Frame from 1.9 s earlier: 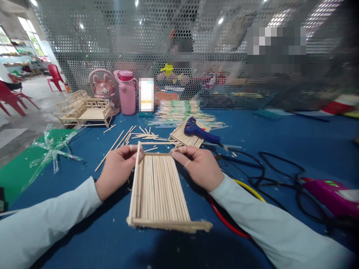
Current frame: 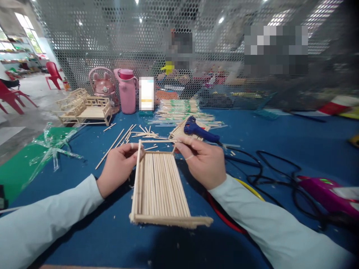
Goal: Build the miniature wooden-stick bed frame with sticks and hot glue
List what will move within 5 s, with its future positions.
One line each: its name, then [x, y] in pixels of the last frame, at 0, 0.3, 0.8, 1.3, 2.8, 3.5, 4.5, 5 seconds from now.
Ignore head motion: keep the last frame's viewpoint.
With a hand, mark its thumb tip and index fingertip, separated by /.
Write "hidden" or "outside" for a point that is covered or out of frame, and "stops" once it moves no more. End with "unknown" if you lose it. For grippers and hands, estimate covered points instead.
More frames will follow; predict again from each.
miniature wooden-stick bed frame: [161, 187] [161, 186] [161, 187] [159, 185] [157, 184] [154, 182] [153, 180] [154, 185]
left hand: [171, 153]/[172, 152] [171, 153]/[173, 152] [172, 151]/[171, 143] [171, 144]/[172, 143] [171, 151]/[163, 139] [153, 132]/[156, 129] [172, 154]/[168, 150] [172, 161]/[168, 157]
right hand: [204, 143]/[197, 140] [203, 142]/[196, 141] [203, 143]/[197, 139] [202, 144]/[197, 141] [194, 152]/[198, 157] [195, 153]/[197, 158] [208, 163]/[201, 151] [198, 168]/[188, 155]

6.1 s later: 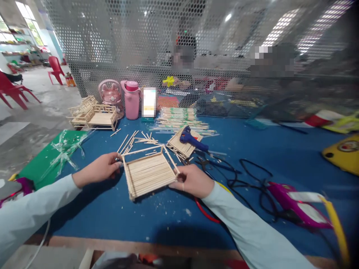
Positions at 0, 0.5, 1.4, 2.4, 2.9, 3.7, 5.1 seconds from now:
miniature wooden-stick bed frame: [149, 173] [154, 170] [163, 174] [155, 164] [152, 166] [154, 164] [152, 161]
left hand: [152, 166]/[151, 164] [163, 161]/[161, 164] [163, 168]/[164, 160] [167, 163]/[164, 152] [164, 162]/[161, 150] [164, 160]/[161, 151] [162, 158]/[160, 150]
right hand: [195, 184]/[199, 184] [200, 185]/[198, 180] [210, 153]/[208, 150] [232, 189]/[229, 186] [193, 169]/[205, 182] [196, 169]/[200, 179] [197, 169]/[201, 181]

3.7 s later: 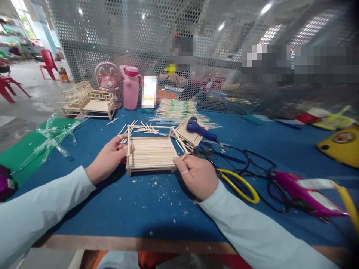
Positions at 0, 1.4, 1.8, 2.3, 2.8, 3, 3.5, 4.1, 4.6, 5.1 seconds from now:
miniature wooden-stick bed frame: [153, 152] [152, 148] [151, 149] [152, 149] [152, 149] [153, 150] [153, 152] [157, 152] [154, 150] [154, 162]
left hand: [165, 146]/[160, 139] [162, 144]/[159, 138] [163, 145]/[160, 138] [162, 144]/[155, 132] [160, 147]/[159, 147] [149, 150]/[158, 152] [155, 163]/[159, 160] [167, 164]/[167, 158] [167, 164]/[164, 155] [165, 144]/[167, 139]
right hand: [200, 158]/[203, 169] [202, 157]/[205, 170] [201, 158]/[204, 171] [201, 161]/[209, 172] [200, 154]/[200, 149] [202, 148]/[204, 141] [204, 146]/[203, 142] [198, 138]/[201, 145] [199, 141]/[197, 140] [193, 145]/[194, 146]

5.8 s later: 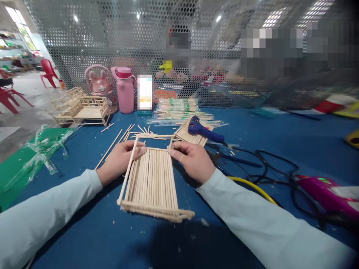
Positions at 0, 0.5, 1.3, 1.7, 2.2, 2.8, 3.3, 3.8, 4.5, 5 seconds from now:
miniature wooden-stick bed frame: [151, 179] [151, 181] [150, 179] [151, 166] [135, 164] [135, 164] [135, 164] [141, 163] [144, 151] [142, 149]
long thin wooden stick: [110, 148] [110, 148] [110, 148] [110, 148] [110, 148] [110, 148] [110, 148] [100, 154] [96, 142] [121, 228]
left hand: [173, 150]/[171, 151] [172, 150]/[169, 145] [168, 147]/[166, 149] [163, 142]/[156, 140] [140, 151]/[138, 138] [194, 268]/outside [163, 191]/[156, 194] [144, 144]/[143, 147] [130, 124]/[132, 124] [197, 212]/[189, 218]
right hand: [192, 151]/[194, 153] [194, 152]/[193, 149] [193, 150]/[194, 155] [213, 152]/[207, 139] [238, 176]/[227, 169] outside [229, 187]/[220, 176] [194, 173]/[193, 169] [190, 162]/[193, 165] [207, 206]/[193, 200]

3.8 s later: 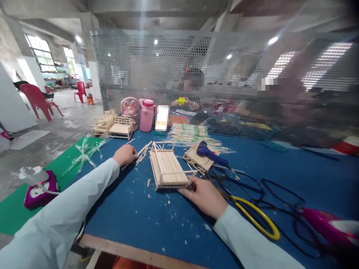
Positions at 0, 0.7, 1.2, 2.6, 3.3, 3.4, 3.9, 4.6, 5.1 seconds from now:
miniature wooden-stick bed frame: [168, 168] [165, 161] [167, 157] stops
long thin wooden stick: [130, 158] [132, 149] [161, 201] [174, 156] [173, 165] [172, 158] [173, 162] [172, 168] [171, 161]
left hand: [163, 156]/[162, 159] [157, 139]/[158, 139] [208, 207]/[202, 210] [183, 171]/[183, 171] [183, 170]/[183, 172] [183, 170]/[183, 173] [184, 171]/[185, 174] stops
right hand: [204, 187]/[203, 183] [201, 177]/[203, 180] [215, 204]/[205, 203] [223, 169]/[217, 170] [214, 168]/[212, 169] [214, 169]/[211, 169] [215, 168]/[213, 164] [213, 169]/[212, 171] [214, 168]/[211, 170]

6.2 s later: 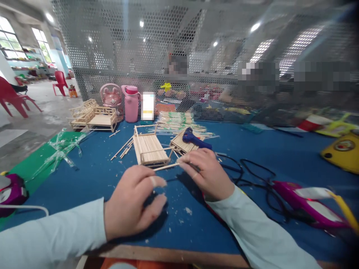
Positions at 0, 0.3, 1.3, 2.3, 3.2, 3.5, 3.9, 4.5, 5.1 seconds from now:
long thin wooden stick: [161, 168] [165, 174] [170, 173] [170, 169] [197, 192] [180, 172] [196, 193] [176, 166] [179, 169]
blue-handled cutting pliers: hidden hidden [201, 155] [206, 165] [209, 175] [221, 173] [226, 190] [187, 185] [186, 190]
left hand: [184, 191]/[190, 181] [194, 174]/[193, 184] [189, 180]/[192, 191] [189, 178]/[193, 190] [208, 200]/[205, 220] [198, 183]/[200, 197] [212, 205]/[209, 223] [195, 180]/[195, 195] [198, 187]/[201, 199]
right hand: [205, 161]/[204, 164] [202, 169]/[199, 170] [228, 164]/[230, 173] [241, 180]/[243, 184] [225, 213]/[215, 178] [243, 191]/[232, 178] [227, 230]/[211, 183] [234, 211]/[210, 182] [227, 208]/[208, 191]

